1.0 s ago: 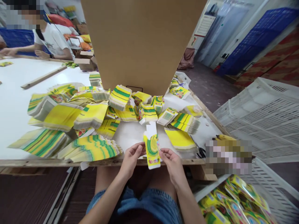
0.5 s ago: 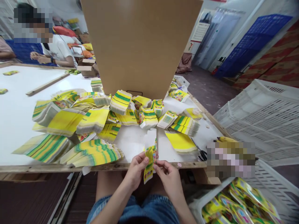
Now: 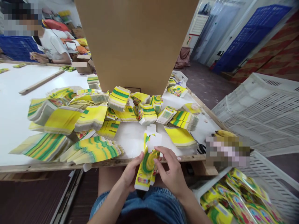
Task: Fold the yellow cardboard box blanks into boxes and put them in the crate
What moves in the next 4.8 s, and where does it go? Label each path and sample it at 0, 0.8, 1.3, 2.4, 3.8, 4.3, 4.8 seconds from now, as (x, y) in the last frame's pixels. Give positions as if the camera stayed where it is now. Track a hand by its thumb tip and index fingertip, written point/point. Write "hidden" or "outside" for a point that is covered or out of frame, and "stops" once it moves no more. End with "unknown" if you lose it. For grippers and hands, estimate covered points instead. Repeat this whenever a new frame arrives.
yellow cardboard box blank: (147, 164) (153, 158) (156, 169) hidden hidden hidden hidden
yellow cardboard box blank: (149, 137) (149, 137) (149, 137) (151, 141) (146, 162) (150, 155) (154, 173)
left hand: (145, 151)/(157, 158) (149, 155)/(144, 140) (153, 161)/(152, 145) (153, 154)/(153, 148) (147, 163)/(154, 152) (149, 153)/(149, 148) (154, 166)/(152, 151)
right hand: (157, 160)/(154, 148) (159, 154)/(161, 142) (165, 150)/(163, 143) (181, 156)/(180, 155) unknown

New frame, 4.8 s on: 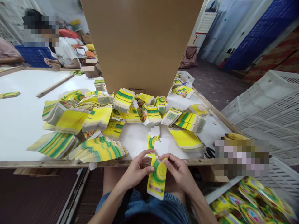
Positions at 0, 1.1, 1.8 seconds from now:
yellow cardboard box blank: (157, 175) (160, 168) outside
left hand: (157, 168)/(155, 153) (159, 168)/(159, 151) (157, 155)/(160, 160)
right hand: (164, 160)/(160, 160) (163, 161)/(162, 153) (223, 181)/(220, 181)

